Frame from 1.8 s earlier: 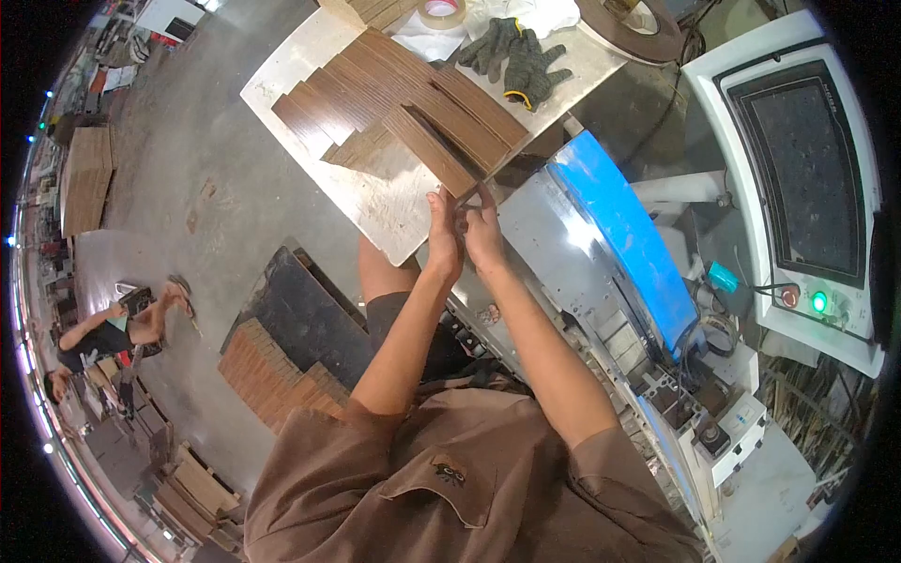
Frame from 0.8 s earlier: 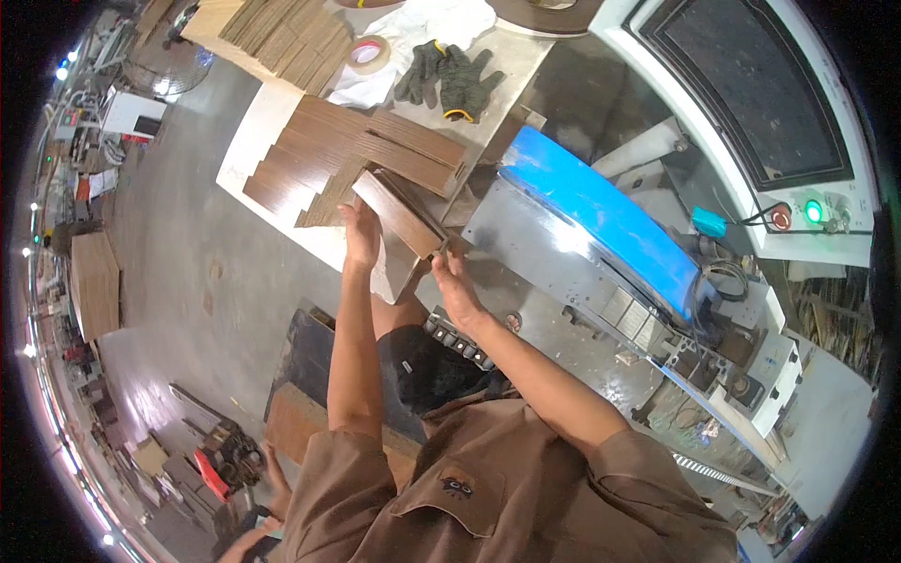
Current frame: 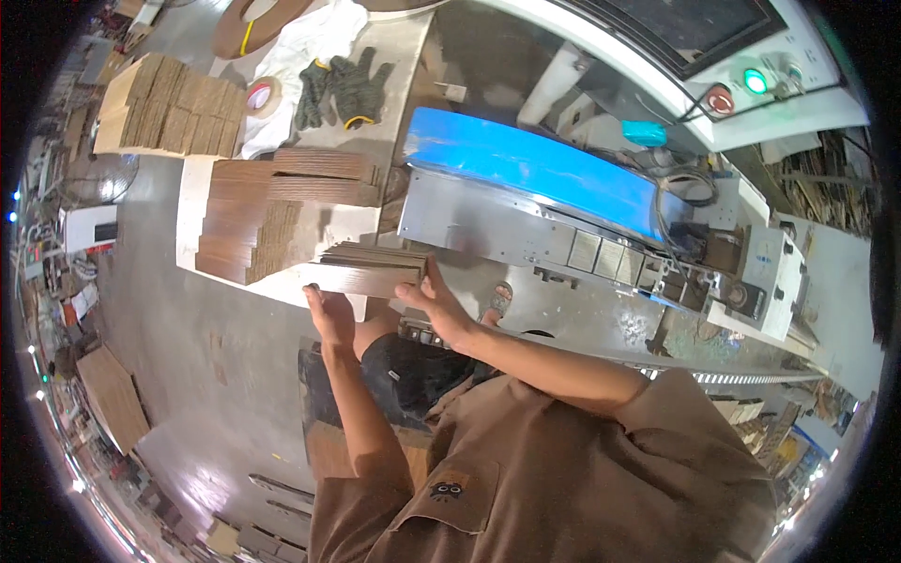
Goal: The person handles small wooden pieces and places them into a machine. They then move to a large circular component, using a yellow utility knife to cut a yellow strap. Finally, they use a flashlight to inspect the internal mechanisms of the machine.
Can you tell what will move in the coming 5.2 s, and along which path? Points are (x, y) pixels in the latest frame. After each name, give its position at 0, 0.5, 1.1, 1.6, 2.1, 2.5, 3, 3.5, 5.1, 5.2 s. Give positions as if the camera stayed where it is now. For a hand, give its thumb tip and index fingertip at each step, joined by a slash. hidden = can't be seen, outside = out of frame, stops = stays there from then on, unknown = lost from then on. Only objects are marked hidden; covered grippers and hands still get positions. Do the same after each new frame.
stack of brown wooden strips: (366, 272) (458, 221) (477, 220) stops
brown wooden strip: hidden hidden hidden (589, 237) (590, 233) (593, 235) (622, 243) hidden hidden hidden
left hand: (301, 287)/(324, 256) (399, 238)/(421, 226) (453, 238)/(452, 206) (574, 246)/(579, 226) (552, 240)/(578, 231) (555, 242)/(586, 231) (611, 252)/(625, 243) (479, 231)/(475, 200) (584, 252)/(602, 246) (598, 257)/(613, 253)
right hand: (399, 291)/(424, 252) (508, 214)/(501, 207) (559, 250)/(537, 235) (600, 274)/(585, 262) (598, 263)/(592, 251) (603, 262)/(596, 246) (612, 293)/(610, 272) (602, 296)/(591, 278) (611, 270)/(604, 247) (615, 280)/(609, 258)

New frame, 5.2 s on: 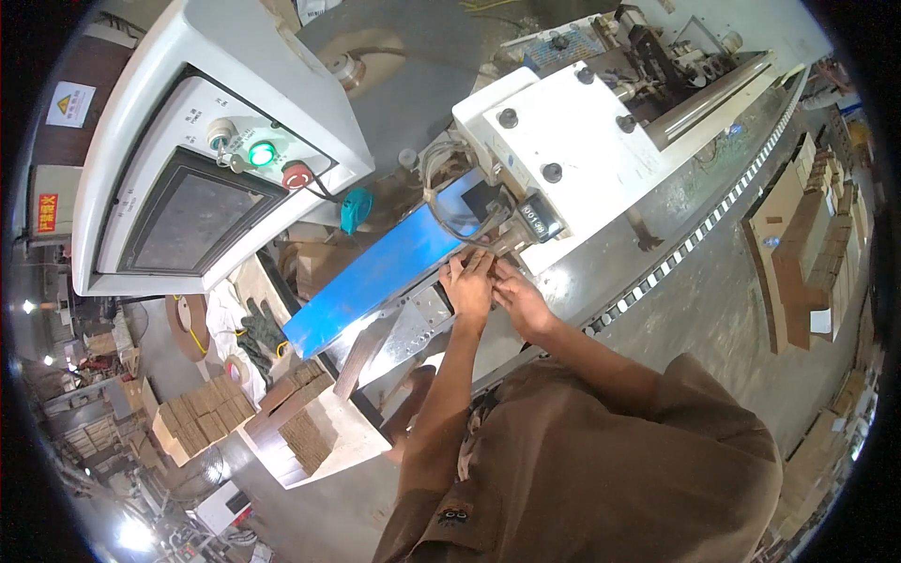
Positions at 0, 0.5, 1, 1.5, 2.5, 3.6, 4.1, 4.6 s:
brown wooden strip: hidden hidden hidden (453, 264) (485, 241) hidden hidden hidden
left hand: (484, 271)/(490, 256) (389, 341)/(384, 330) (370, 370)/(350, 356) (447, 284)/(441, 269) (481, 270)/(484, 253) (396, 349)/(375, 336) (442, 290)/(441, 273) (435, 301)/(444, 278)
right hand: (499, 282)/(494, 261) (499, 305)/(487, 298) (485, 308)/(474, 307) (481, 285)/(471, 281) (503, 274)/(495, 257) (499, 289)/(487, 288) (471, 285)/(461, 280) (474, 283)/(463, 276)

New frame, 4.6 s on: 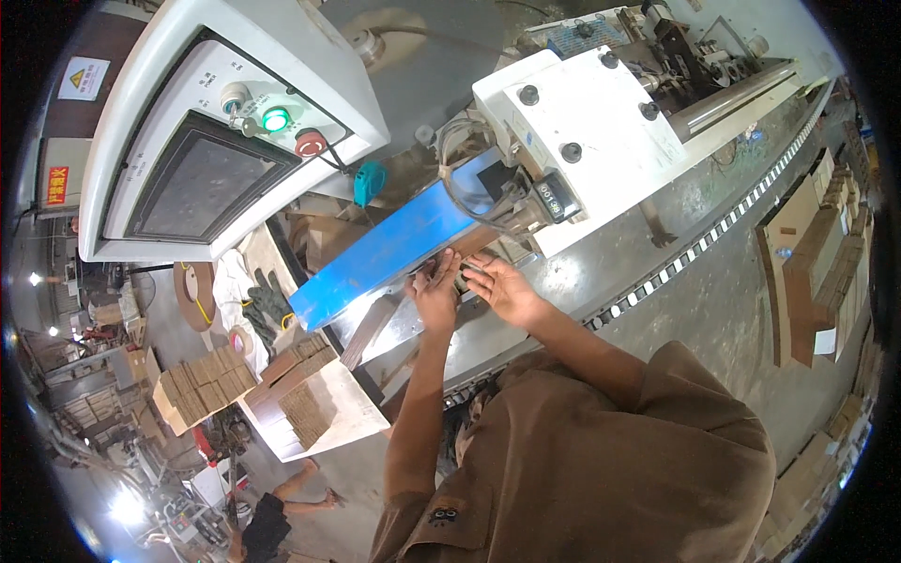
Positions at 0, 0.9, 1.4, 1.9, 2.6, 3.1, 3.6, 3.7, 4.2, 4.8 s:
brown wooden strip: hidden hidden hidden (462, 253) (469, 242) (504, 226) hidden hidden hidden hidden
left hand: (445, 279)/(456, 256) (431, 296)/(431, 281) (373, 341)/(354, 327) (459, 269)/(450, 252) (452, 271)/(463, 251) (497, 248)/(503, 234) (406, 303)/(393, 296) (382, 325)/(356, 319) (397, 337)/(377, 318) (462, 260)/(453, 244)
right hand: (485, 264)/(475, 256) (511, 291)/(498, 279) (483, 300)/(469, 290) (503, 278)/(495, 273) (485, 263)/(477, 251) (508, 262)/(506, 241) (508, 283)/(498, 276) (502, 282)/(493, 276) (504, 275)/(496, 269) (490, 263)/(482, 258)

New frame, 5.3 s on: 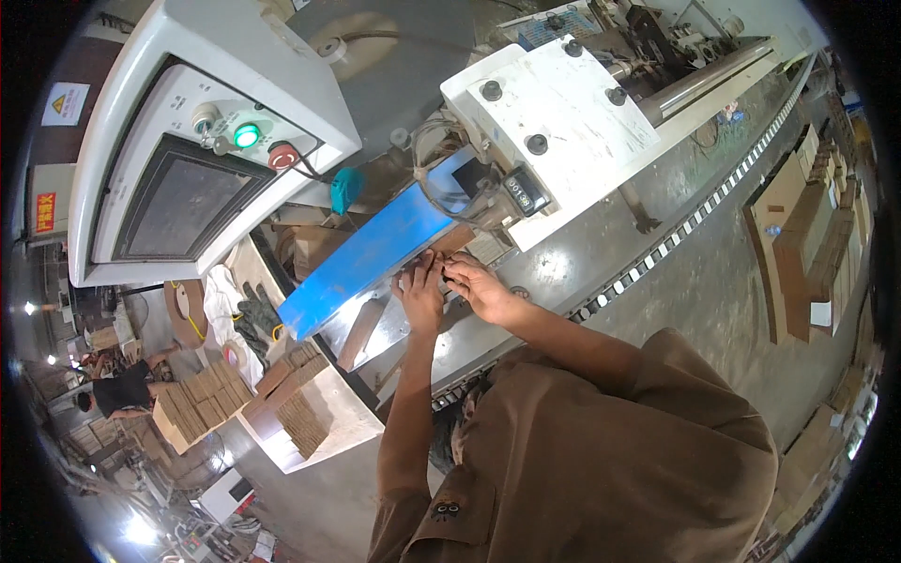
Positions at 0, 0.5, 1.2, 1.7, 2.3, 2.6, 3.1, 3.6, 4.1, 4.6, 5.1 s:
brown wooden strip: (448, 245) (472, 228) hidden hidden hidden hidden hidden hidden hidden hidden hidden
brown wooden strip: hidden hidden hidden hidden (443, 245) (447, 243) (461, 241) (483, 226) hidden hidden hidden
brown wooden strip: hidden hidden hidden hidden hidden hidden hidden hidden hidden (439, 269) (442, 252)
left hand: (433, 277)/(437, 256) (462, 263)/(465, 241) (409, 305)/(405, 295) (364, 345)/(346, 333) (435, 266)/(427, 249) (433, 269)/(434, 249) (447, 268)/(449, 243) (478, 238)/(479, 228) (374, 339)/(347, 330) (428, 289)/(416, 270) (427, 288)/(433, 264)
right hand: (451, 266)/(447, 258) (479, 253)/(471, 242) (503, 277)/(498, 265) (483, 275)/(478, 264) (469, 265)/(462, 260) (457, 260)/(451, 254) (478, 255)/(469, 247) (504, 264)/(496, 254) (483, 283)/(476, 281) (484, 269)/(470, 273) (461, 257)/(452, 260)

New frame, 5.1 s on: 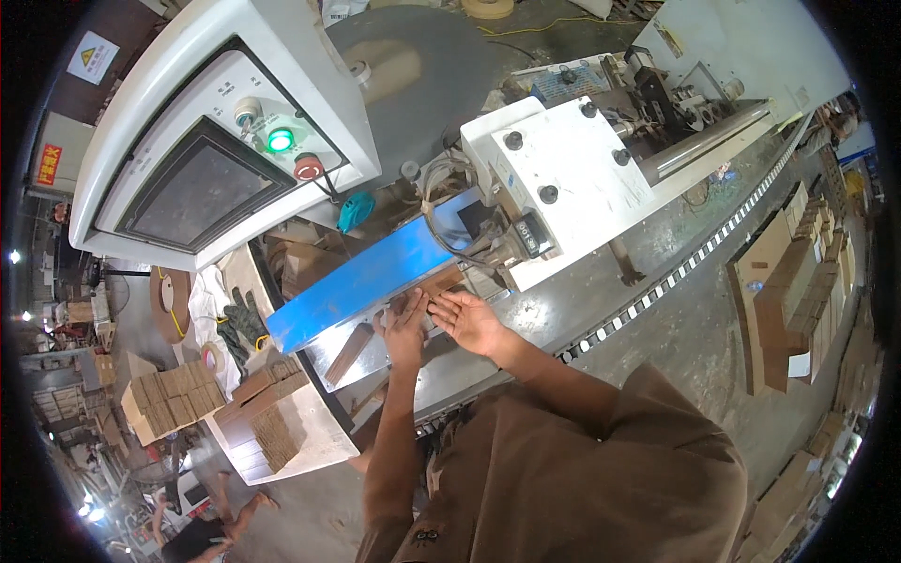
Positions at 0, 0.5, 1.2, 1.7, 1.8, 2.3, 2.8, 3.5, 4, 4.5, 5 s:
stack of brown wooden strips: (349, 353) (349, 353) (349, 353) (349, 353) (349, 353) (349, 353) (349, 353) (349, 353) (349, 353) (353, 346) (441, 280)
brown wooden strip: hidden hidden hidden hidden hidden (417, 300) (433, 283) (444, 282) hidden hidden hidden
left hand: (416, 319)/(425, 296) (432, 309)/(444, 288) (396, 319)/(396, 308) (356, 370)/(330, 358) (351, 368)/(329, 357) (407, 321)/(398, 302) (418, 310)/(418, 289) (433, 308)/(432, 285) (473, 281)/(473, 270) (361, 353)/(341, 342) (435, 296)/(431, 277)
right hand: (453, 293)/(444, 295) (474, 293)/(459, 288) (471, 318)/(460, 306) (435, 329)/(419, 318) (440, 331)/(424, 320) (469, 310)/(460, 307) (434, 300)/(428, 294) (451, 299)/(444, 291) (481, 304)/(474, 281) (475, 330)/(468, 312) (476, 305)/(470, 293)

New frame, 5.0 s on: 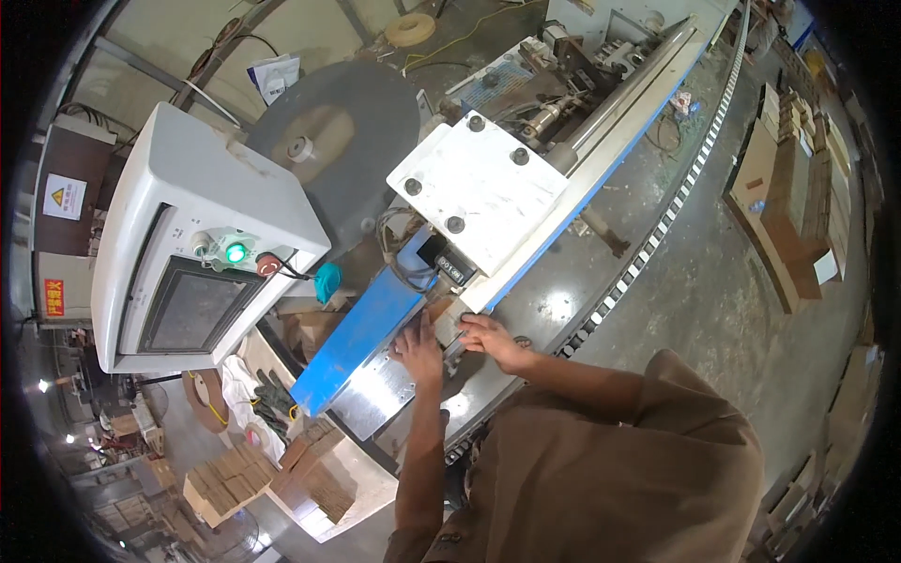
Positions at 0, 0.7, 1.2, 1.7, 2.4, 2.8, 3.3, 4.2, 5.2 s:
left hand: (431, 330)/(422, 314) (429, 342)/(426, 323) (454, 322)/(447, 313) (420, 342)/(417, 335) (387, 371)/(390, 378) (388, 375)/(389, 386) (387, 377)/(386, 387) (421, 376)/(420, 375) (425, 545)/(424, 540)
right hand: (468, 328)/(462, 318) (436, 338)/(431, 328) (458, 330)/(451, 323) (477, 355)/(467, 342) (565, 299)/(569, 296) (568, 308)/(573, 301) (566, 315)/(575, 300) (555, 298)/(554, 290) (414, 546)/(411, 544)

